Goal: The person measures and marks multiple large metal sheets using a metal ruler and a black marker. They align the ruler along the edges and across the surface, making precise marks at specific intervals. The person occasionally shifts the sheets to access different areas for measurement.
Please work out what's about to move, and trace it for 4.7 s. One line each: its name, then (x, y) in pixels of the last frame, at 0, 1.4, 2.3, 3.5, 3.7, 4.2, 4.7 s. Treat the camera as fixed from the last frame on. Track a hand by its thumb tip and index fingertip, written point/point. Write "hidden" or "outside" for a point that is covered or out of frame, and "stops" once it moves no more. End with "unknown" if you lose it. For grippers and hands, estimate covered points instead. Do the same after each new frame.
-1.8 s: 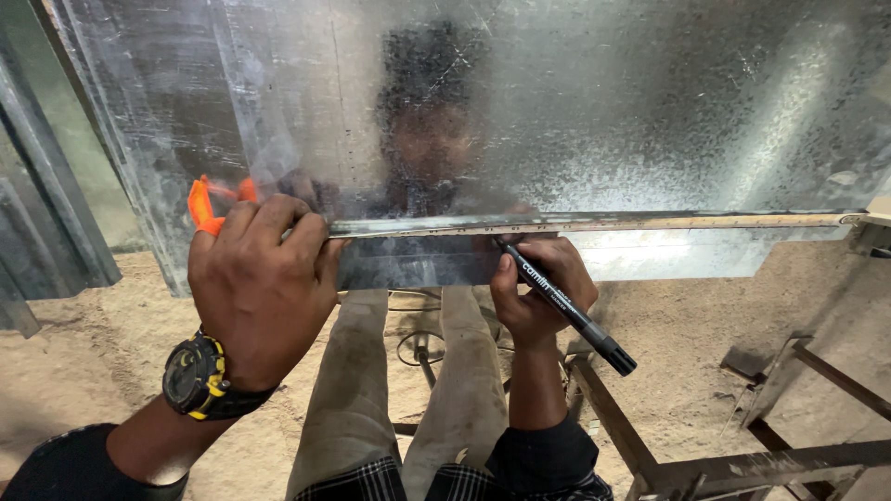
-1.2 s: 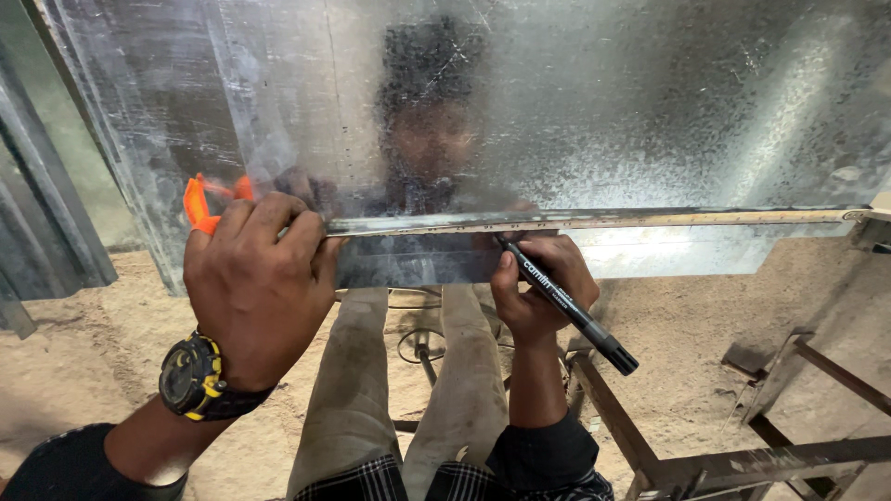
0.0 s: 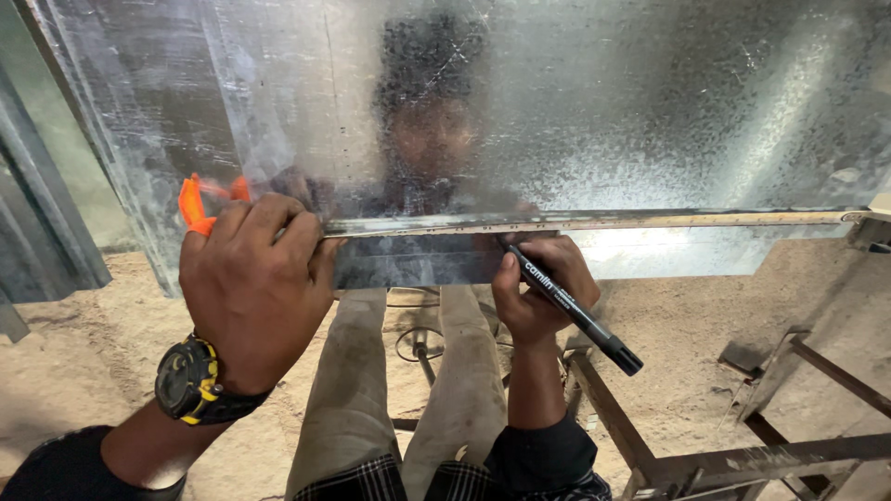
blue tape measure with orange strap: (309, 230) (306, 404) (403, 420) (458, 347) (467, 346) (457, 340) (457, 344)
black marker: (574, 308) (692, 461) (443, 489) (478, 418) (481, 410) (487, 400) (485, 403)
left hand: (328, 240)/(308, 242) (351, 414)/(332, 376) (250, 368)/(284, 373) (244, 326)/(274, 351) stops
right hand: (513, 253)/(526, 242) (707, 397)/(779, 471) (408, 415)/(400, 385) (462, 383)/(455, 370) (475, 378)/(449, 356) (485, 375)/(452, 352) (483, 377)/(442, 348)

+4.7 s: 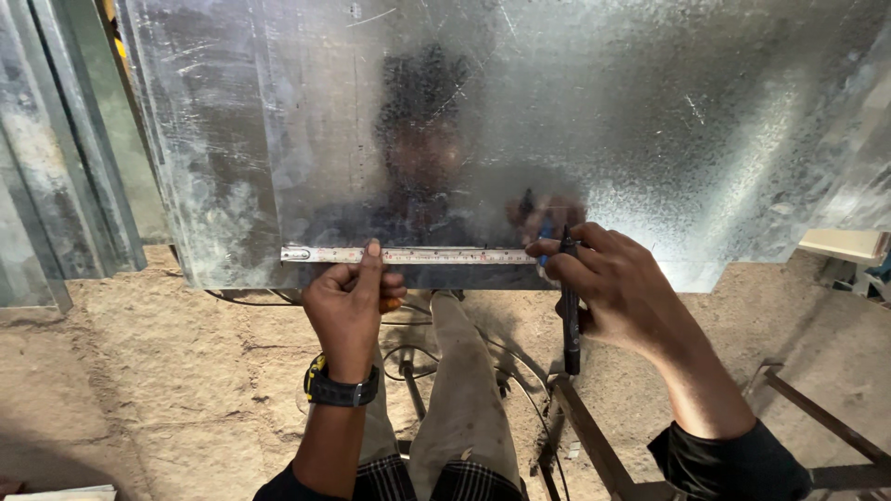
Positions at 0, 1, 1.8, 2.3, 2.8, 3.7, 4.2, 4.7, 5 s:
blue tape measure with orange strap: (551, 260) hidden (53, 248) (25, 274) (137, 252) hidden hidden hidden (687, 236)
black marker: (569, 309) (470, 455) (622, 235) (660, 211) (766, 251) outside outside outside outside
large galvanized metal sheet: (561, 139) (561, 139) outside outside outside outside outside outside outside
left hand: (374, 247)/(389, 273) (437, 367)/(443, 380) (86, 165)/(58, 171) (82, 208)/(70, 217) (175, 200)/(158, 218) (696, 156)/(647, 179) (608, 151)/(564, 158) (630, 150)/(576, 151) (728, 179)/(673, 167)
right hand: (561, 296)/(541, 262) (530, 295)/(503, 286) (623, 203)/(658, 194) (632, 197)/(635, 208) (743, 226)/(746, 242) outside outside outside outside

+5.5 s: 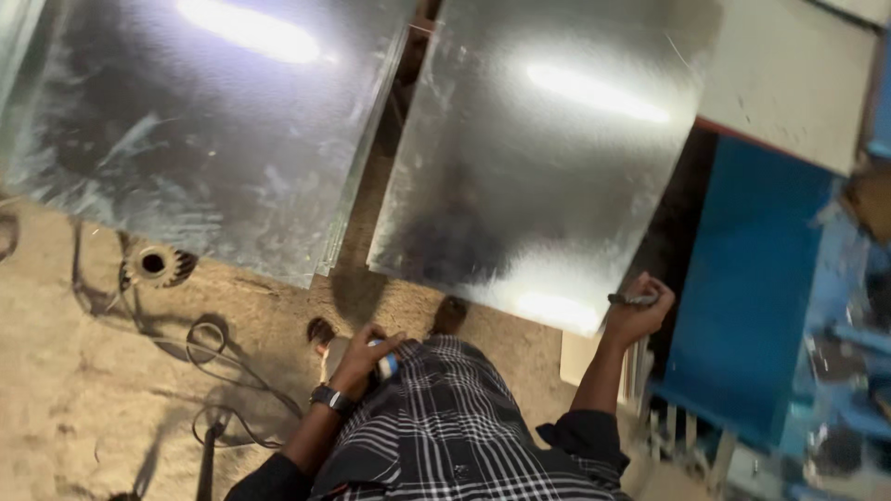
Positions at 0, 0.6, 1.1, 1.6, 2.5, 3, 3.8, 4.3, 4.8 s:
blue tape measure with orange strap: (383, 363) (232, 359) (132, 303) (65, 231) outside (29, 256) (244, 263) (192, 235) (194, 242)
black marker: (633, 299) (460, 336) (353, 292) (339, 297) (338, 297) (347, 284) (287, 278) (296, 265) (260, 257)
large galvanized metal sheet: (209, 125) (209, 125) (209, 125) (263, 102) (202, 86) (204, 71) (197, 100) stops
left hand: (398, 339)/(388, 337) (236, 332)/(243, 328) (123, 277)/(127, 275) (79, 216)/(65, 205) (10, 192)/(11, 200) (40, 213)/(40, 221) (260, 271)/(268, 219) (214, 244)/(222, 216) (205, 249)/(210, 231)
right hand: (640, 277)/(646, 284) (461, 315)/(466, 315) (343, 274)/(353, 271) (336, 288)/(352, 282) (328, 282)/(337, 290) (339, 271)/(353, 281) (283, 264)/(284, 260) (293, 255)/(292, 252) (244, 249)/(254, 245)

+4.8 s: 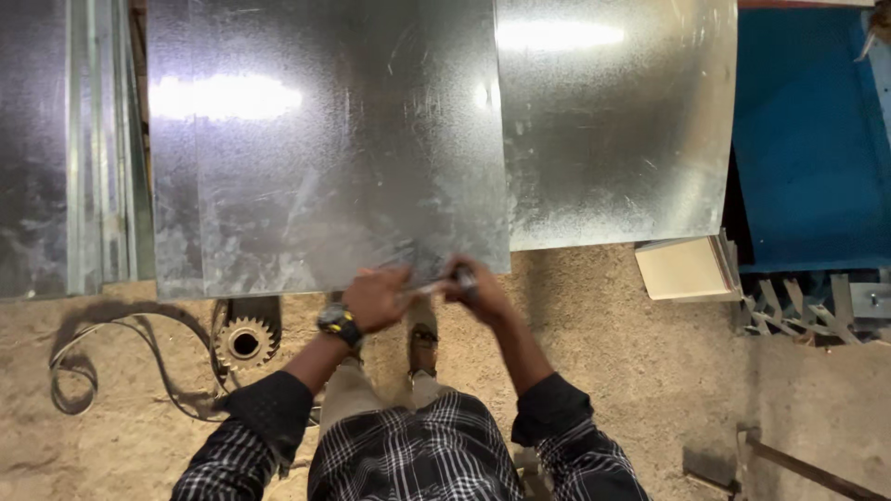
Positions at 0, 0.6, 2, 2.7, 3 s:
blue tape measure with orange strap: (398, 291) (338, 253) (291, 267) (327, 264) (327, 261)
black marker: (464, 283) (544, 259) (658, 288) hidden hidden
left hand: (417, 292)/(403, 276) (355, 254)/(351, 250) (312, 257)/(300, 256) (305, 263)/(307, 258) (303, 265)/(309, 252)
right hand: (447, 280)/(452, 274) (542, 245)/(553, 247) (641, 269)/(651, 270) (657, 256)/(660, 254) (657, 248)/(660, 252)

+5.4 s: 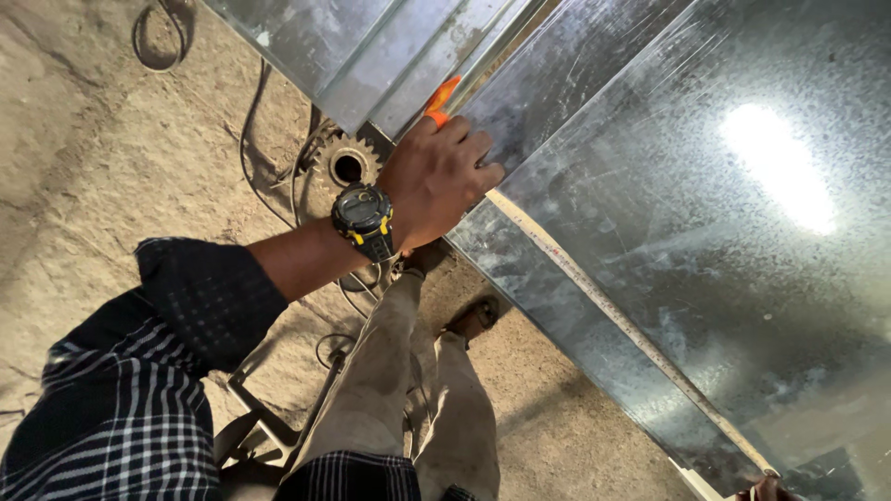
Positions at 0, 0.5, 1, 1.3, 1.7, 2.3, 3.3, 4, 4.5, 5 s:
blue tape measure with orange strap: (476, 185) (474, 184) (465, 186) (463, 186) (464, 186) (419, 169) (448, 122) (465, 113) stops
black marker: hidden hidden hidden hidden hidden outside (735, 402) (716, 433) (715, 427) (715, 418)
left hand: (469, 174)/(483, 172) (464, 172)/(481, 173) (470, 174)/(481, 175) (467, 175)/(480, 175) (464, 171)/(478, 174) (445, 185)/(454, 168) (435, 122)/(432, 112) (470, 121)/(473, 114) (475, 127)/(479, 118) (477, 126)/(485, 119)

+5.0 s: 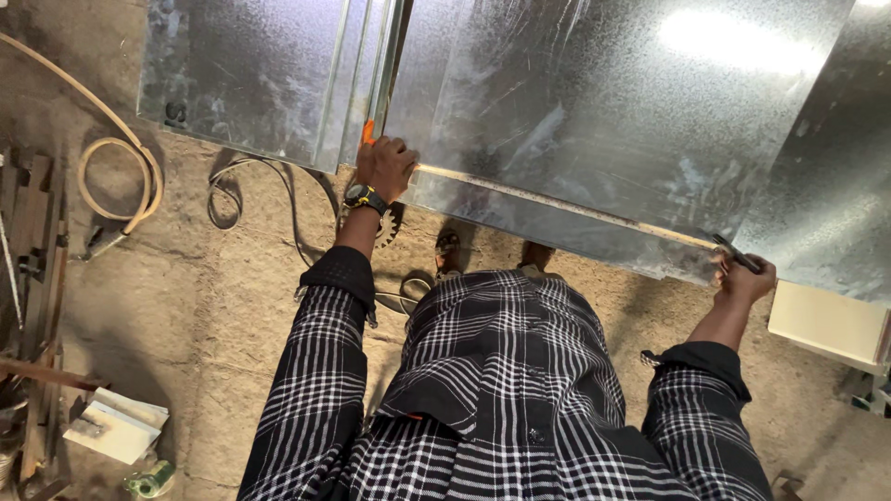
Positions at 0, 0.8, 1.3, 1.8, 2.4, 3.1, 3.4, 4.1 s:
blue tape measure with orange strap: (404, 164) (402, 163) (403, 170) (411, 165) (401, 180) stops
black marker: (738, 255) (733, 254) (734, 257) (732, 269) (712, 253) (716, 263) (713, 265) (729, 253)
left hand: (413, 164)/(415, 158) (411, 162)/(413, 156) (412, 169)/(414, 164) (413, 167)/(412, 167) (414, 182)/(410, 181) stops

